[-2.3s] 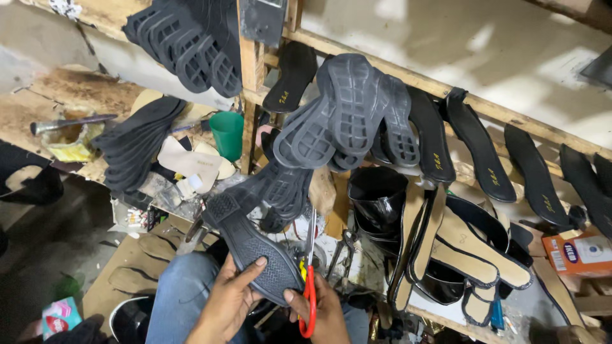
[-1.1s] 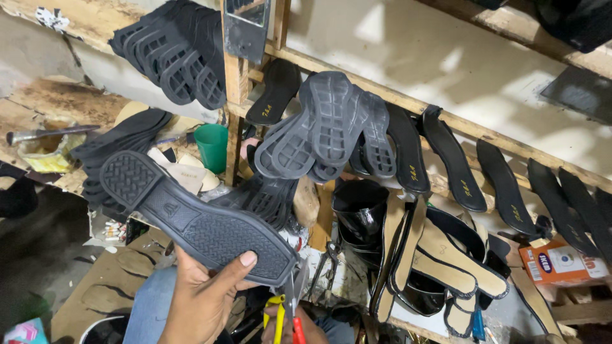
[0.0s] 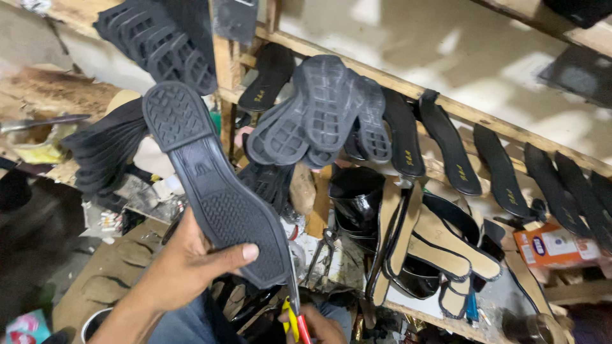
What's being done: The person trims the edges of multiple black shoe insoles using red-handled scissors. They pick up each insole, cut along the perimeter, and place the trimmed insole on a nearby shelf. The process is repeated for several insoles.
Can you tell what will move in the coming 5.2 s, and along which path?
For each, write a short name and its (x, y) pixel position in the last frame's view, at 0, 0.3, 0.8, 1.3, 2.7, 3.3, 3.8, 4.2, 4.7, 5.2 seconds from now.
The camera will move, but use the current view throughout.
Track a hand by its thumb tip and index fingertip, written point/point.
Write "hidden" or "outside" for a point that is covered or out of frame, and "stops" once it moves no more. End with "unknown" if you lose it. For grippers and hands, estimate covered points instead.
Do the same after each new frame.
red and yellow handled scissors: (295, 304) (307, 314) (321, 311) (318, 296) (334, 334) (332, 338) (311, 292) (305, 289) (302, 292) (303, 300)
black rubber shoe sole: (215, 186) (252, 204) (272, 214) (277, 214) (295, 270) (292, 285) (286, 288) (271, 301) (263, 276) (270, 267)
left hand: (251, 250)/(235, 190) (271, 275)/(268, 214) (283, 289)/(286, 220) (281, 256)/(282, 189) (296, 257)/(291, 227) (284, 255)/(287, 236) (270, 250)/(278, 239) (270, 263)/(277, 236) (270, 260)/(282, 231) (274, 262)/(290, 231)
right hand: (289, 335)/(288, 317) (301, 338)/(299, 322) (317, 342)/(313, 321) (313, 325)/(309, 311) (305, 324)/(306, 290) (296, 321)/(296, 286) (299, 311)/(294, 297) (305, 330)/(283, 283) (295, 336)/(283, 286) outside/(280, 289)

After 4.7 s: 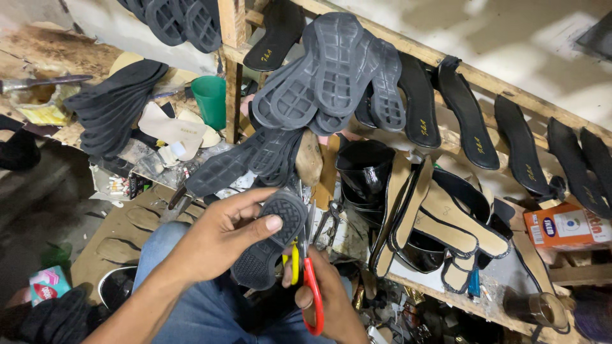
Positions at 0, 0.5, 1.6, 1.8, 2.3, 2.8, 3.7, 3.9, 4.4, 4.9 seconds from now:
red and yellow handled scissors: (305, 256) (306, 263) (301, 261) (302, 261) (304, 254) (306, 251) (288, 286) (289, 286) (292, 289) (294, 285)
black rubber shoe sole: (268, 239) (275, 230) (246, 207) (245, 208) (222, 205) (267, 247) (200, 187) (196, 174) (192, 147) (220, 151)
left hand: (275, 224)/(287, 198) (279, 225)/(295, 197) (257, 216)/(288, 191) (250, 219)/(282, 195) (198, 184)/(187, 153) (252, 280)/(261, 246) (241, 223)/(207, 167) (245, 223)/(215, 164) (248, 224)/(235, 156) (257, 229)/(253, 165)
right hand: (297, 294)/(286, 251) (308, 308)/(283, 253) (306, 292)/(293, 264) (309, 292)/(296, 263) (297, 278)/(291, 264) (271, 279)/(279, 265) (298, 331)/(261, 284) (279, 322)/(270, 281) (279, 326)/(276, 288) (277, 327)/(273, 284)

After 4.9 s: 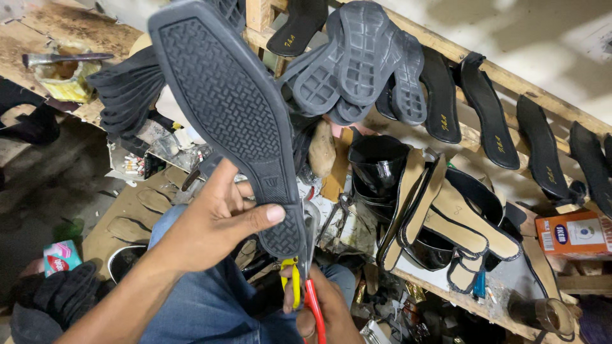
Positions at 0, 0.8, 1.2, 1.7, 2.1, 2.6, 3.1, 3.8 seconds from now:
red and yellow handled scissors: (306, 272) (306, 271) (308, 275) (316, 274) (315, 266) (313, 264) (311, 262) (316, 262)
black rubber shoe sole: (244, 134) (263, 150) (265, 179) (281, 200) (284, 227) (283, 230) (275, 232) (268, 226)
left hand: (277, 213)/(274, 150) (280, 225)/(287, 172) (280, 218)/(277, 179) (288, 226)/(292, 191) (289, 237)/(292, 211) (287, 232)/(292, 197) (284, 221)/(276, 165) (278, 230)/(285, 182)
right hand: (288, 312)/(285, 270) (292, 302)/(291, 276) (307, 314)/(281, 276) (296, 283)/(293, 265) (290, 293)/(294, 256) (308, 304)/(301, 245) (298, 303)/(293, 265) (308, 304)/(296, 263)

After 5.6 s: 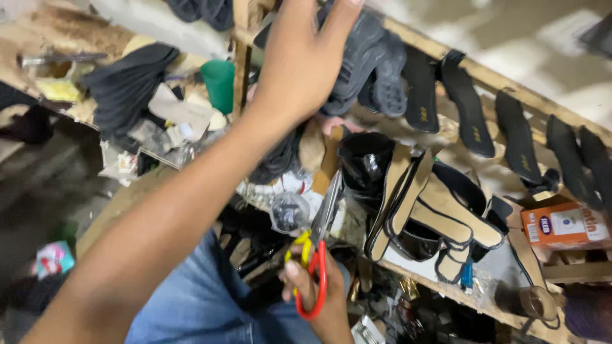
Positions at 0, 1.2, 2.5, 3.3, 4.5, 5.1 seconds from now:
red and yellow handled scissors: (317, 239) (313, 214) (301, 263) (298, 259) (296, 266) (300, 281)
black rubber shoe sole: hidden (268, 188) (258, 147) (255, 164) (260, 227) (264, 236)
left hand: (346, 17)/outside (268, 204)/(264, 172) (266, 212)/(260, 156) (258, 210)/(259, 165) (261, 209)/(266, 186) (262, 209)/(267, 194)
right hand: (293, 264)/(295, 252) (291, 235)/(293, 227) (293, 298)/(283, 266) (290, 284)/(285, 270) (279, 285)/(281, 248) (274, 276)/(276, 249)

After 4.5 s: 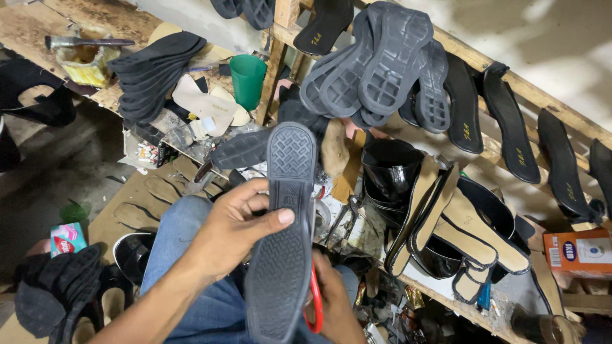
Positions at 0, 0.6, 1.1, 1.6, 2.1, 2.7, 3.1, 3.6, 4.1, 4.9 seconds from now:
red and yellow handled scissors: (314, 272) (317, 290) (309, 259) (321, 258) (317, 266) (316, 267) (318, 268) (323, 253) (297, 233) (303, 266)
black rubber shoe sole: (284, 232) (286, 242) (281, 246) (284, 241) (287, 211) (283, 213) (277, 207) (249, 199) (264, 228) (248, 159)
left hand: (287, 215)/(292, 190) (286, 214)/(292, 197) (284, 212)/(295, 192) (289, 224)/(302, 198) (283, 214)/(303, 183) (282, 217)/(311, 194) (276, 212)/(314, 198) (235, 164)/(221, 131) (259, 259)/(271, 223) (275, 210)/(264, 159)
right hand: (294, 291)/(299, 252) (291, 282)/(294, 254) (300, 284)/(294, 262) (310, 297)/(304, 247) (305, 293)/(304, 262) (305, 295)/(301, 265) (314, 289)/(306, 268) (318, 282)/(314, 263) (285, 269)/(287, 240) (293, 304)/(283, 271)

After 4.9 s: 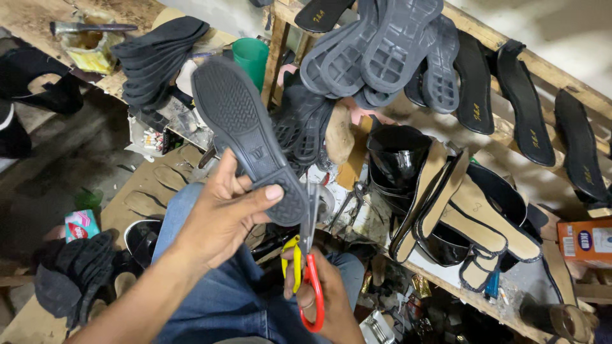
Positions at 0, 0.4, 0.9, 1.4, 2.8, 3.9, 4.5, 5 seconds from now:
red and yellow handled scissors: (306, 250) (304, 257) (299, 258) (306, 264) (316, 245) (320, 247) (320, 258) (315, 253)
black rubber shoe sole: (249, 141) (257, 130) (262, 146) (262, 169) (287, 205) (285, 215) (272, 214) (254, 207)
left hand: (276, 192)/(266, 142) (273, 200)/(280, 154) (278, 205)/(280, 158) (282, 204)/(275, 156) (292, 217)/(301, 187) (291, 205)/(300, 166) (283, 216)/(305, 184) (270, 210)/(296, 183)
right hand: (296, 287)/(286, 255) (294, 294)/(291, 262) (290, 296)/(286, 263) (292, 294)/(288, 264) (302, 271)/(301, 241) (306, 275)/(301, 243) (316, 298)/(297, 249) (314, 286)/(305, 259)

